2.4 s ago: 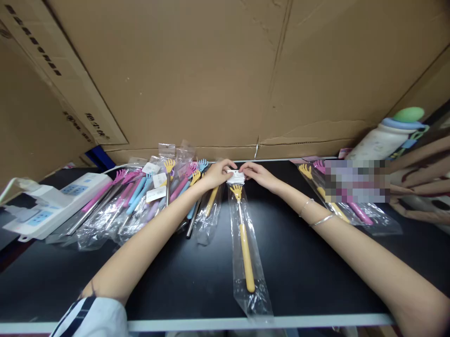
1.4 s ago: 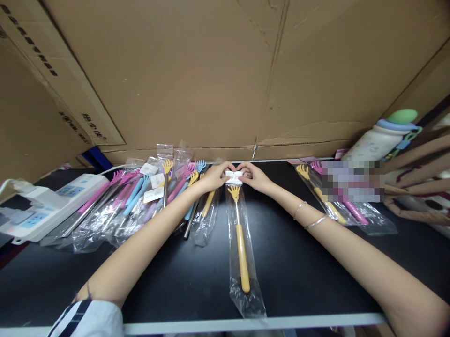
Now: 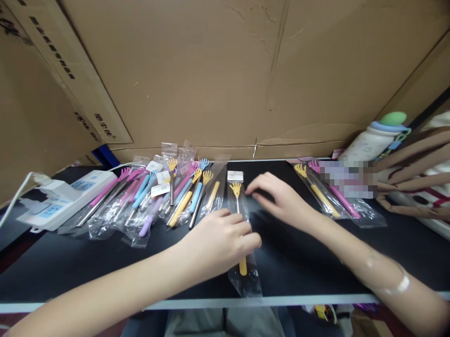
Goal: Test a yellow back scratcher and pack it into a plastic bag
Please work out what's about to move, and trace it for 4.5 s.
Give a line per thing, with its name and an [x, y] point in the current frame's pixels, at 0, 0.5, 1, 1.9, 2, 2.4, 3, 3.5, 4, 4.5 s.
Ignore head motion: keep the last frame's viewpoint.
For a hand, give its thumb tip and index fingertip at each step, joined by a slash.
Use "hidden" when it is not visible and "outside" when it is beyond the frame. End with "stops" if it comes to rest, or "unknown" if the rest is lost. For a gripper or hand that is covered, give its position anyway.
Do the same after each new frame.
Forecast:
bagged yellow back scratcher: [239, 212] [242, 237] [241, 248] [238, 244] [238, 243] [235, 244] [239, 247] [246, 247] [245, 237] [243, 227]
left hand: [251, 243]/[245, 245] [243, 320]/[246, 298] [239, 299]/[233, 312] [241, 299]/[243, 289] [238, 300]/[239, 302] [230, 291]/[232, 297] [231, 291]/[223, 253] [254, 313]/[249, 277] [245, 279]/[244, 274] [245, 268]/[241, 265]
right hand: [256, 194]/[249, 196] [265, 325]/[253, 295] [262, 299]/[267, 316] [258, 302]/[247, 288] [261, 307]/[248, 298] [258, 307]/[242, 303] [242, 321]/[241, 287] [261, 299]/[254, 292] [264, 283]/[257, 282] [261, 274]/[261, 275]

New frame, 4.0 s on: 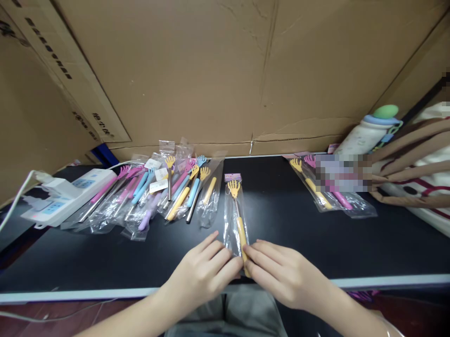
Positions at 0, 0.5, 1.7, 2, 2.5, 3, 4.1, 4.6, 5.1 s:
bagged yellow back scratcher: [240, 227] [237, 219] [235, 212] [235, 212] [236, 211] stops
left hand: [238, 266]/[238, 262] [239, 255]/[235, 254] [231, 250]/[234, 250] [232, 251]/[236, 250] [231, 252]/[237, 248] [232, 249]/[239, 244] [226, 243]/[238, 244] stops
right hand: [256, 268]/[250, 269] [253, 260]/[255, 262] [255, 251]/[258, 258] [248, 247]/[253, 255] [248, 204]/[249, 208] [250, 214]/[244, 213] [253, 214]/[246, 214] stops

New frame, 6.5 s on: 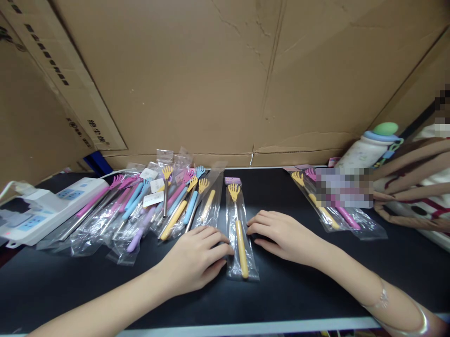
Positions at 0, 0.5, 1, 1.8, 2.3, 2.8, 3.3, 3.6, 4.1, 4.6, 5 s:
bagged yellow back scratcher: [239, 229] [238, 229] [239, 230] [238, 226] [265, 203] [288, 201] [296, 200] stops
empty clear plastic bag: [207, 208] [207, 208] [207, 208] [207, 208] [207, 208] [207, 208] [207, 208] [207, 208] [214, 216] [223, 220] [236, 214]
left hand: [224, 257]/[232, 254] [224, 259]/[233, 256] [224, 258]/[232, 257] [220, 255]/[222, 257] [220, 254]/[218, 259] [222, 252]/[217, 258] [221, 252]/[218, 258] [213, 235]/[215, 230] [215, 239]/[219, 229] [214, 238]/[224, 231] [199, 219]/[202, 213]
right hand: [257, 239]/[250, 238] [257, 240]/[250, 238] [257, 238]/[250, 237] [247, 270]/[245, 264] [272, 231]/[270, 230] [299, 228]/[295, 226] [308, 229]/[303, 225] [300, 224]/[293, 215] [240, 217]/[238, 217] [239, 224]/[228, 222] [248, 214]/[247, 219]

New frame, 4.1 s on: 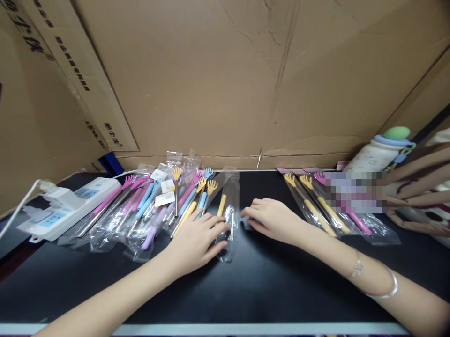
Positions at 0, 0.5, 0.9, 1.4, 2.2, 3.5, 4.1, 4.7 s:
empty clear plastic bag: [227, 217] [235, 221] [246, 215] [256, 211] [267, 212] [268, 215] stops
metal rod with yellow claw: [205, 204] [205, 204] [205, 204] [205, 204] [213, 208] [281, 208] [273, 208] [273, 213]
yellow handle grip: [221, 206] [221, 207] [221, 207] [221, 207] [221, 207] [249, 215] [239, 208] [248, 217]
left hand: [226, 240]/[229, 231] [225, 239]/[234, 232] [209, 220]/[212, 215] [199, 207]/[199, 207] [204, 216]/[198, 219] [242, 228]/[243, 221] [235, 214]/[238, 211] [245, 228]/[244, 227]
right hand: [250, 219]/[247, 219] [248, 226]/[237, 224] [257, 217]/[256, 221] [261, 212]/[266, 217] [271, 206]/[277, 212] [269, 191]/[270, 204] [260, 198]/[256, 208] [260, 199]/[252, 206]

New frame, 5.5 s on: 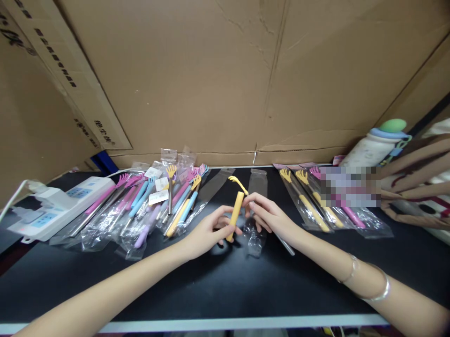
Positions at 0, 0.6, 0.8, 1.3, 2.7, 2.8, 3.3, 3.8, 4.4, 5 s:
empty clear plastic bag: [257, 213] [257, 213] [257, 213] [257, 213] [260, 224] [268, 224] [272, 224] stops
metal rod with yellow claw: [263, 213] [267, 220] [265, 220] [250, 206] [216, 205] [212, 203] [196, 198] [195, 198] [197, 203] [196, 203]
yellow handle grip: [235, 217] [251, 210] [250, 210] [245, 214] [260, 202] [262, 202] [253, 207] [255, 204] [256, 200] [255, 207]
left hand: [240, 226]/[238, 215] [245, 235]/[240, 232] [245, 239]/[242, 236] [243, 233]/[239, 228] [235, 215]/[228, 213] [233, 212]/[226, 211] [219, 201]/[216, 199] [219, 200]/[215, 199] [222, 203]/[218, 202] [221, 203]/[217, 206]
right hand: [248, 204]/[244, 207] [253, 197]/[252, 204] [253, 197]/[252, 204] [249, 206]/[245, 208] [261, 188]/[250, 191] [262, 187]/[249, 190] [246, 211]/[245, 206] [250, 208]/[248, 202] [252, 202]/[247, 200] [252, 207]/[246, 206]

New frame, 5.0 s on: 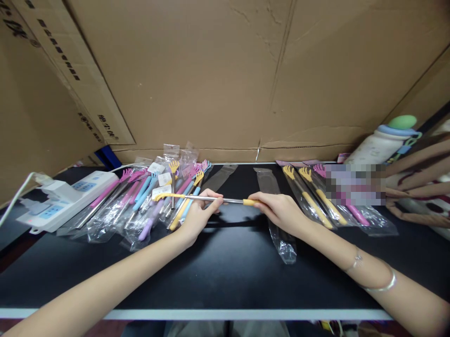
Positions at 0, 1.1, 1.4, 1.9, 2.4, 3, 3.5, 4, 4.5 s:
metal rod with yellow claw: [200, 198] [214, 181] [213, 189] [214, 191] [214, 195] [216, 198] [219, 200] stops
yellow handle grip: [258, 203] [268, 192] [268, 192] [269, 192] [266, 202] [266, 199] [263, 199] [259, 203] [257, 202]
left hand: [225, 198]/[220, 201] [220, 208]/[231, 203] [211, 190]/[209, 190] [212, 193]/[204, 189] [214, 197]/[203, 195] [218, 199]/[205, 202] [221, 202]/[210, 205] [224, 206]/[211, 208] [224, 204]/[213, 205]
right hand: [255, 203]/[249, 202] [260, 194]/[259, 192] [260, 194]/[259, 192] [262, 195]/[268, 195] [258, 200]/[262, 209] [258, 201]/[266, 201] [255, 199]/[260, 198] [249, 203]/[255, 201] [248, 203]/[252, 200]

